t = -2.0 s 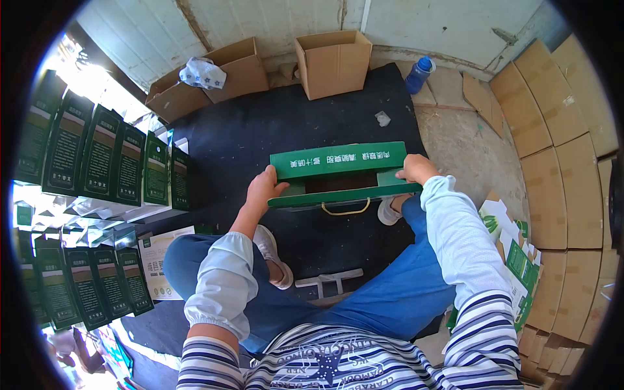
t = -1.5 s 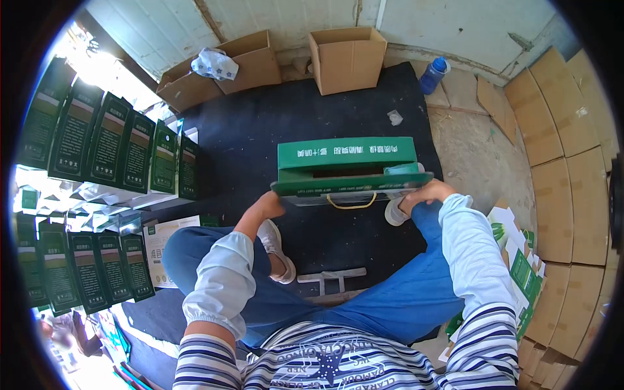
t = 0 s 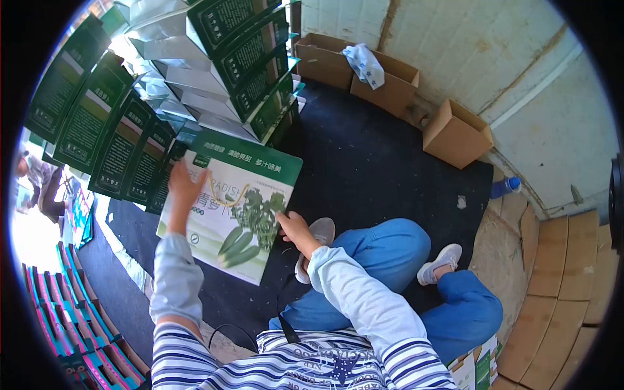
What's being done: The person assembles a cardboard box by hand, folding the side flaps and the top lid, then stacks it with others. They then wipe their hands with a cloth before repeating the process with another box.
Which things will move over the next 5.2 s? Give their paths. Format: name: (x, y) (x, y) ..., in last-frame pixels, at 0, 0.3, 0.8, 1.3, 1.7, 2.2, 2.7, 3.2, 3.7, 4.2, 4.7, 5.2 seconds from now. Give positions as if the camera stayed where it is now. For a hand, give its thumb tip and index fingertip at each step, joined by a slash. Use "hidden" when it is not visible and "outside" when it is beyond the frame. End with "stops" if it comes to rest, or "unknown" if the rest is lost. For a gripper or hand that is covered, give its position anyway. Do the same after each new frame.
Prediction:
green and white gift box: (232, 207) (225, 200) (209, 191) stops
white cloth with blue stars: (365, 64) (365, 64) (365, 64) (365, 64) (365, 64) (365, 64) (365, 64) (365, 64) (364, 62) (460, 94) (524, 347) (537, 377)
left hand: (205, 172)/(183, 158) (268, 250)/(258, 217) (241, 234)/(229, 205) (277, 253)/(273, 230) (396, 267)/(422, 245) unknown
right hand: (276, 213)/(279, 215) (269, 221)/(269, 218) (307, 246)/(296, 232) (493, 336)/(491, 319) outside/(554, 380) unknown

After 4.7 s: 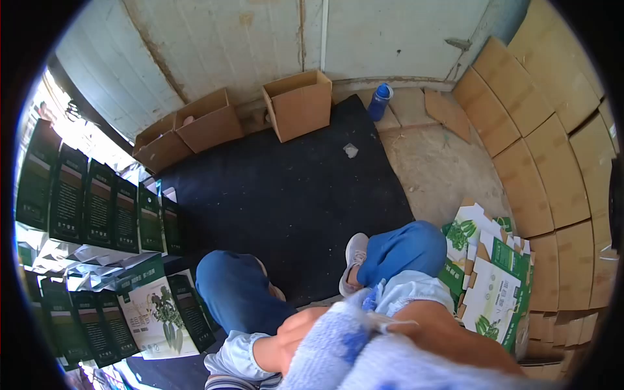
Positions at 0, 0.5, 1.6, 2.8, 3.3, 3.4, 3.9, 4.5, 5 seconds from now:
white cloth with blue stars: (366, 356) (493, 347) (349, 329) (423, 361) (408, 366) (395, 359) (324, 336) (257, 321) (302, 331)
left hand: (404, 345)/(403, 298) (449, 366)/(476, 344) outside (417, 380)/(438, 373) (398, 365)/(426, 370) (380, 360)/(402, 364) (325, 347)/(327, 325) (273, 374)/(265, 357) (321, 329)/(326, 301)

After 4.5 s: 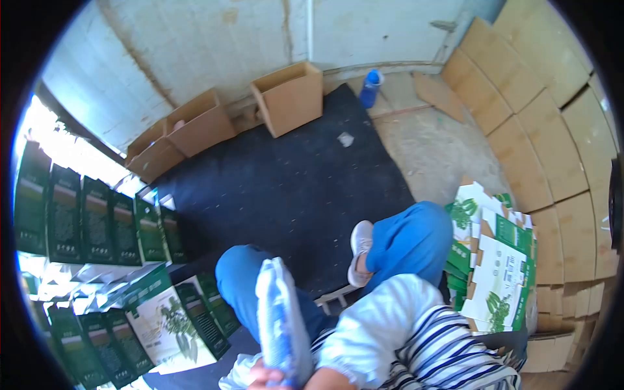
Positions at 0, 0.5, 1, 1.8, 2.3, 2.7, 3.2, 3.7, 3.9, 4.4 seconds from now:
white cloth with blue stars: (281, 322) (332, 325) (318, 249) (188, 155) (165, 139) (171, 139) stops
green and white gift box: (500, 278) (500, 278) (500, 278) (500, 278) (500, 278) (500, 278) (500, 278) (522, 271) (525, 273) (518, 275)
left hand: (305, 374)/(296, 358) (344, 320)/(348, 292) (285, 247)/(255, 196) (224, 210)/(202, 177) (196, 206)/(191, 182) (240, 224)/(233, 195) (320, 223)/(326, 217) (526, 370)/(530, 370) (527, 371)/(527, 358) (503, 380)/(512, 358)
right hand: outside (369, 383)/outside (285, 270)/(267, 247) (174, 138)/(177, 125) (175, 140)/(168, 133) (206, 169)/(200, 166) (451, 235)/(452, 230) (475, 290)/(484, 286) (468, 290)/(483, 285) (482, 271)/(486, 274)

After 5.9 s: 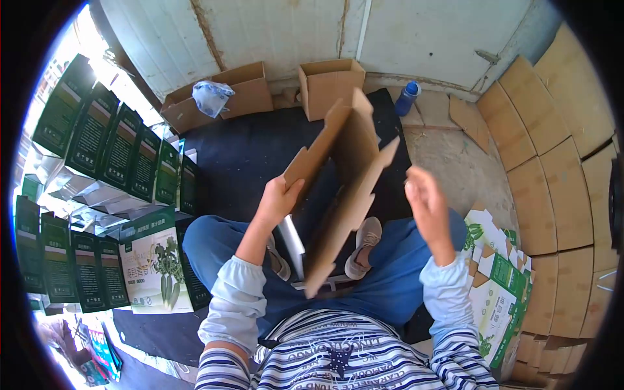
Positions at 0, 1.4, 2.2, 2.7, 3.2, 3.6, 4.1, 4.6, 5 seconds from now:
green and white gift box: (336, 190) (340, 181) (322, 180) (333, 177) (341, 174) (330, 170) (323, 165) (327, 171) (318, 165)
left hand: (303, 183)/(300, 181) (308, 189)/(300, 159) (320, 187)/(310, 159) (332, 187)/(315, 159) (356, 249)/(349, 215) (351, 247)/(350, 218) (311, 230)/(316, 206) (339, 230)/(324, 212) (326, 221)/(311, 199)
right hand: (407, 184)/(412, 170) (383, 176)/(388, 183) (351, 226)/(360, 212) (353, 237)/(361, 226) (352, 211)/(353, 186) (339, 121)/(345, 115) (353, 143)/(360, 138) (361, 131)/(370, 141) (360, 163)/(344, 145)

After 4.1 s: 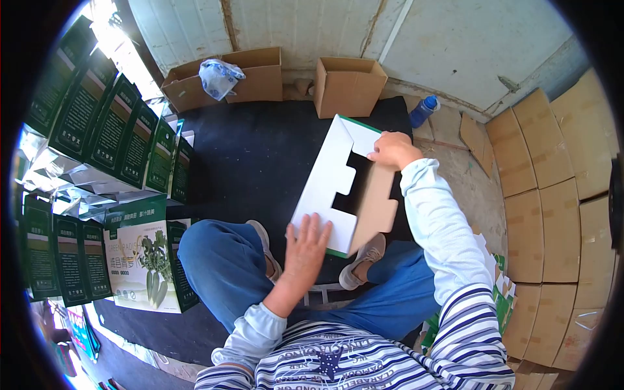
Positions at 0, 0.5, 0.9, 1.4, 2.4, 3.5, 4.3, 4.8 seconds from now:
green and white gift box: (349, 185) (349, 191) (338, 184) (339, 186) (352, 208) (344, 201) (349, 208) (349, 206)
left hand: (319, 246)/(327, 222) (348, 250)/(335, 229) (335, 238)/(323, 213) (342, 243)/(330, 217) (277, 225)/(284, 235) (269, 214)/(277, 216) (300, 215)/(283, 225) (296, 203)/(275, 195)
right hand: (373, 157)/(379, 152) (385, 147)/(389, 156) (377, 179)/(364, 157) (372, 183)/(363, 171) (394, 141)/(393, 141) (408, 185)/(398, 190) (399, 204)/(407, 194) (406, 198)/(408, 196)

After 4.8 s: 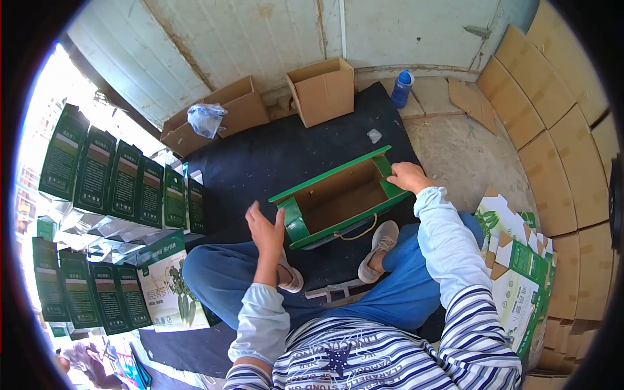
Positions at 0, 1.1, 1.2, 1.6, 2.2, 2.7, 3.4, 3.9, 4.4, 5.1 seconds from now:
left hand: (283, 209)/(262, 206) (298, 218)/(285, 206) (302, 216)/(285, 205) (306, 218)/(288, 192) (306, 217)/(298, 189) (307, 216)/(301, 189) (309, 216)/(309, 191) (308, 216)/(309, 191) (285, 218)/(289, 190) (325, 238)/(314, 210)
right hand: (393, 177)/(396, 175) (375, 188)/(375, 157) (377, 188)/(375, 159) (383, 181)/(370, 157) (384, 180)/(364, 158) (386, 171)/(363, 157) (380, 176)/(374, 160) (388, 205)/(385, 186) (378, 200)/(371, 175) (377, 192)/(379, 179)

